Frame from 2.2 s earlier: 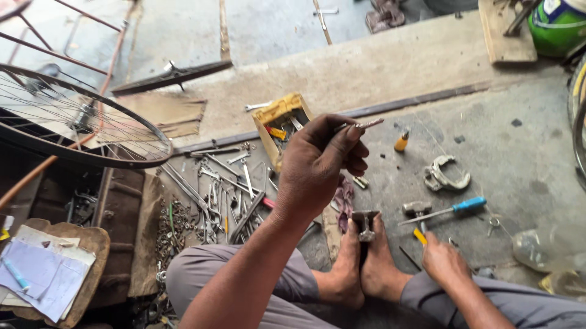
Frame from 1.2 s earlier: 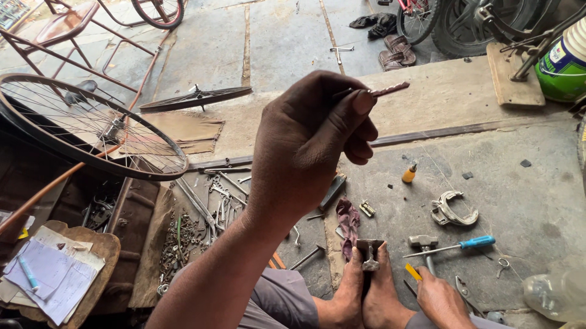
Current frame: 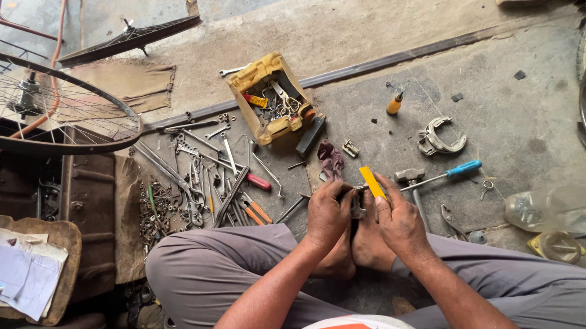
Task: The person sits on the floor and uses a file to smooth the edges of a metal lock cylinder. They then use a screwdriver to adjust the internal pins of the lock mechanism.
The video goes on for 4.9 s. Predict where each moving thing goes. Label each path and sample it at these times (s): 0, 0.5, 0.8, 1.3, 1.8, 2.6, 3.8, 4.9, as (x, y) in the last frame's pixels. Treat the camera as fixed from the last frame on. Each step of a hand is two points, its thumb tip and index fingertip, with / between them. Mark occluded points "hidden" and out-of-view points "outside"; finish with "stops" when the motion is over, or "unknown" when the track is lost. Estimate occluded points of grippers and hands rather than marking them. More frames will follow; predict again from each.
yellow flat file: (374, 185) (367, 185) (367, 187) (376, 205) (373, 188) (367, 189) stops
left hand: (352, 191)/(351, 190) (356, 192)/(352, 189) (357, 194)/(352, 192) (357, 195)/(354, 189) (355, 195)/(353, 191) (357, 201)/(354, 194) (359, 202)/(354, 197) (357, 195)/(349, 196)
right hand: (377, 198)/(379, 173) (372, 198)/(372, 175) (370, 199)/(370, 174) (381, 223)/(380, 196) (376, 203)/(377, 178) (372, 204)/(373, 179) stops

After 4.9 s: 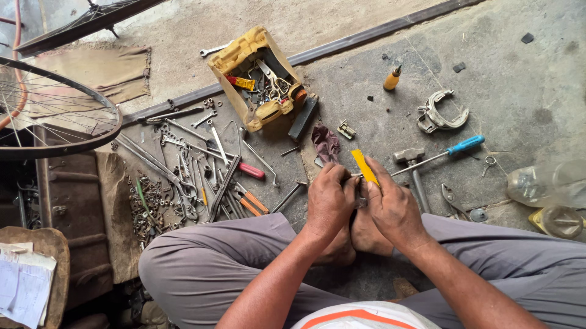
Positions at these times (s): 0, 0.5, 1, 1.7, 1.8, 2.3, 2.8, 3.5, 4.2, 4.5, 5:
small metal key: (355, 175) (354, 174) (358, 176) (355, 174) (355, 173) (355, 173) (360, 174) (351, 109) hidden hidden outside
yellow flat file: (365, 169) (364, 167) (380, 177) (366, 165) (364, 165) (364, 166) (381, 189) (402, 185) (396, 196) stops
left hand: (355, 178)/(347, 180) (355, 178)/(348, 178) (356, 178)/(348, 180) (357, 178)/(349, 178) (357, 178)/(349, 180) (356, 178)/(349, 179) (359, 178)/(351, 178) (340, 116)/(348, 114) unknown
right hand: (369, 184)/(370, 157) (369, 184)/(370, 159) (386, 194)/(386, 166) (373, 179)/(373, 155) (369, 178)/(370, 155) (369, 184)/(371, 158) (388, 208)/(387, 179) (410, 190)/(410, 186) (361, 169)/(341, 173) (373, 166)/(345, 172) (365, 177)/(349, 178)

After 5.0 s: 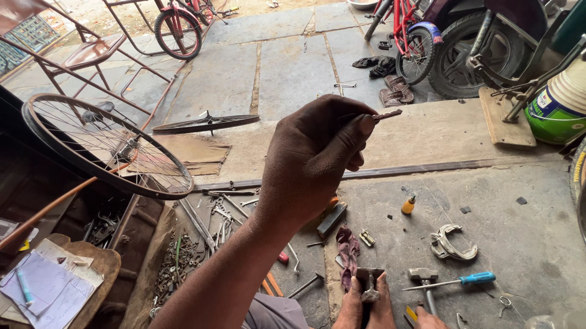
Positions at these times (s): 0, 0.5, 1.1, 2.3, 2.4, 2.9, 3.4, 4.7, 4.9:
small metal key: (381, 116) (378, 127) (379, 275) stops
yellow flat file: (412, 314) (411, 315) (415, 287) (384, 275) (386, 283) (397, 284) (387, 280) (384, 273) (383, 272)
left hand: (370, 123)/(374, 124) (372, 131)/(373, 135) (375, 275)/(375, 272) (378, 279)/(373, 278) (377, 277)/(371, 277) (376, 279)/(374, 277) (377, 282)/(375, 277) (376, 283)/(372, 281) (377, 284)/(372, 282)
right hand: (379, 285)/(364, 283) (412, 322)/(415, 314) (423, 301)/(424, 294) (383, 292)/(389, 267) (386, 306)/(391, 277) (398, 299)/(401, 272) (389, 298)/(393, 272) (384, 289)/(389, 266) (383, 287)/(389, 264)

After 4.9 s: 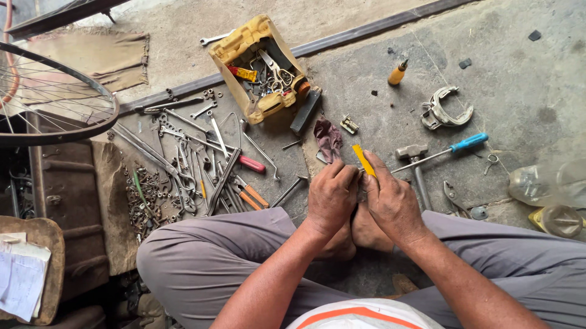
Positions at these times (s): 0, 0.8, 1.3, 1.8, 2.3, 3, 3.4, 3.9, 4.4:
yellow flat file: (365, 162) (374, 171) (377, 176) (374, 166) (366, 163) (370, 160) (366, 159) (387, 170) (366, 159)
right hand: (366, 178)/(370, 152) (377, 190)/(380, 160) (380, 196)/(382, 164) (377, 180)/(379, 153) (369, 182)/(373, 155) (372, 176)/(376, 148) (369, 178)/(373, 150) (390, 188)/(392, 158) (368, 176)/(373, 151)

